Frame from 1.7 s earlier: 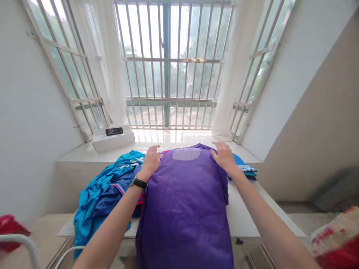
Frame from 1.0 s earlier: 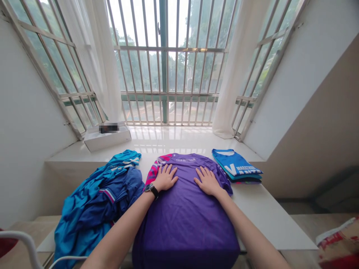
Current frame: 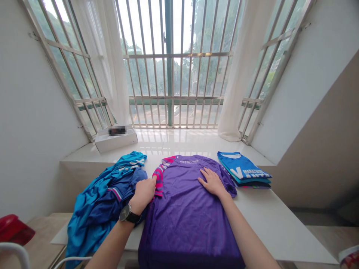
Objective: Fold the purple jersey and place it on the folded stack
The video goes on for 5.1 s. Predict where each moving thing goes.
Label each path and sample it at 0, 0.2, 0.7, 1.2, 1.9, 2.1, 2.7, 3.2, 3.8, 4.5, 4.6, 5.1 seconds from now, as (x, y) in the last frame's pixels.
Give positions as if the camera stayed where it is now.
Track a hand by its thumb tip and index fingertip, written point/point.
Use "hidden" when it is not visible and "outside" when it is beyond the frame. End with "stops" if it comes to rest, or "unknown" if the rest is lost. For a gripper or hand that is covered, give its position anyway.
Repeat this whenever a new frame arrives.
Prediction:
purple jersey with pink striped sleeve: (190, 205) (188, 203) (188, 201) (191, 203) (191, 201) (190, 200) (189, 198) (188, 198) (188, 201) (188, 201) (189, 201) (185, 206)
left hand: (154, 185)/(155, 180) (158, 182)/(159, 178) (133, 154)/(134, 155) (183, 195)/(180, 182) (199, 185)/(196, 175) (198, 186)/(196, 175) (198, 185)/(196, 175) (198, 184)/(196, 175) (198, 185)/(196, 175) (199, 186)/(197, 175) (200, 188)/(197, 177) (171, 190)/(173, 179)
right hand: (199, 178)/(200, 170) (199, 178)/(201, 170) (199, 178)/(201, 170) (209, 171)/(206, 168) (224, 181)/(227, 180) (221, 178)/(223, 183) (231, 165)/(229, 164) (218, 174)/(219, 172) (219, 179)/(222, 183) (224, 164)/(227, 161) (213, 168)/(212, 163) (196, 181)/(196, 174)

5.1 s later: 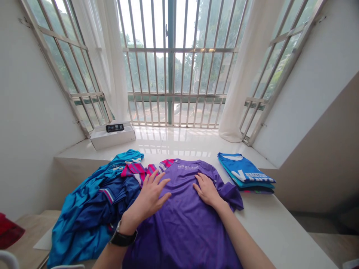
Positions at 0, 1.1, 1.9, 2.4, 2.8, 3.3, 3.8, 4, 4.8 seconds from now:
purple jersey with pink striped sleeve: (182, 210) (180, 213) (176, 216) (177, 215) (183, 208) (177, 207) (178, 205) (180, 205) (182, 207)
left hand: (168, 193)/(170, 181) (118, 212)/(127, 199) (114, 245)/(117, 247) (152, 193)/(155, 188) (183, 174)/(177, 167) (175, 179)/(167, 165) (201, 179)/(199, 170) (201, 181)/(198, 170) (206, 180)/(204, 172)
right hand: (194, 184)/(195, 176) (194, 184)/(195, 175) (195, 184)/(196, 175) (194, 184)/(195, 175) (193, 185)/(194, 175) (209, 183)/(212, 173) (216, 183)/(213, 178) (217, 176)/(218, 178) (222, 160)/(221, 159)

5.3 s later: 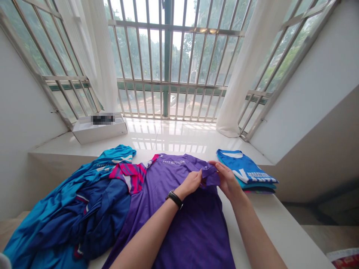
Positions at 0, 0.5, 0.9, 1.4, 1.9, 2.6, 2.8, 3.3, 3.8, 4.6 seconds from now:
right hand: (215, 164)/(209, 163) (210, 173)/(202, 173) (206, 167)/(205, 165) (201, 166)/(200, 160) (202, 162)/(200, 161) (204, 161)/(205, 163) (206, 160)/(210, 164) (204, 155)/(204, 157) (202, 159)/(202, 160) (209, 160)/(208, 161)

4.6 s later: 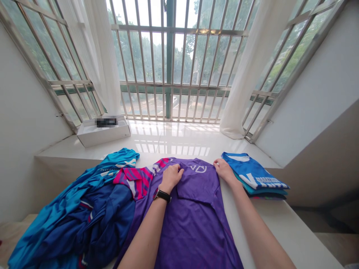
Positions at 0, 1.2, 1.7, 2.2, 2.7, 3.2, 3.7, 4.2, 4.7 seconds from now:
purple jersey with pink striped sleeve: (184, 209) (184, 209) (185, 210) (187, 215) (183, 218) (186, 220) (186, 221) (185, 216) (189, 216)
left hand: (182, 169)/(179, 171) (181, 170)/(179, 164) (187, 172)/(182, 162) (177, 176)/(174, 165) (136, 183)/(137, 177) (142, 152)/(139, 159) (160, 152)/(159, 158) (166, 171)/(166, 171) (177, 176)/(176, 177)
right hand: (214, 163)/(212, 164) (205, 162)/(204, 162) (189, 173)/(191, 163) (192, 171)/(194, 160) (183, 176)/(188, 165) (184, 175)/(188, 164) (186, 176)/(190, 166) (186, 177)/(185, 171) (187, 176)/(185, 172)

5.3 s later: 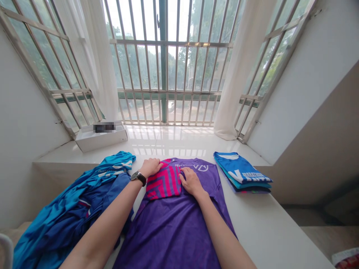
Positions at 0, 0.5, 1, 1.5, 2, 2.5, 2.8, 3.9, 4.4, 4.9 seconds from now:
purple jersey with pink striped sleeve: (181, 209) (180, 208) (181, 207) (182, 207) (183, 211) (183, 210) (184, 210) (185, 201) stops
left hand: (162, 165)/(159, 166) (158, 164)/(155, 167) (178, 166)/(178, 166) (180, 165)/(180, 163) (182, 194)/(179, 192) (180, 187)/(179, 188) (183, 191)/(181, 191) (170, 167)/(170, 162) (163, 165)/(161, 165) (156, 164)/(155, 166)
right hand: (180, 174)/(179, 170) (179, 177)/(180, 169) (181, 176)/(180, 168) (182, 176)/(180, 168) (184, 174)/(181, 168) (183, 175)/(180, 170) (183, 175)/(180, 170) (174, 179)/(179, 168) unknown

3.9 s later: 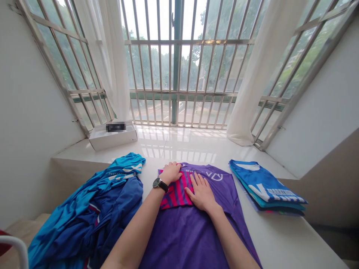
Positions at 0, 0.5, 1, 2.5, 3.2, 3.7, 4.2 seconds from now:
purple jersey with pink striped sleeve: (197, 214) (195, 214) (196, 213) (193, 220) (192, 226) (191, 223) (189, 218)
left hand: (182, 174)/(181, 168) (173, 171)/(171, 170) (166, 169)/(165, 171) (191, 181)/(191, 181) (202, 195)/(199, 181) (197, 191)/(195, 178) (193, 186)/(191, 175)

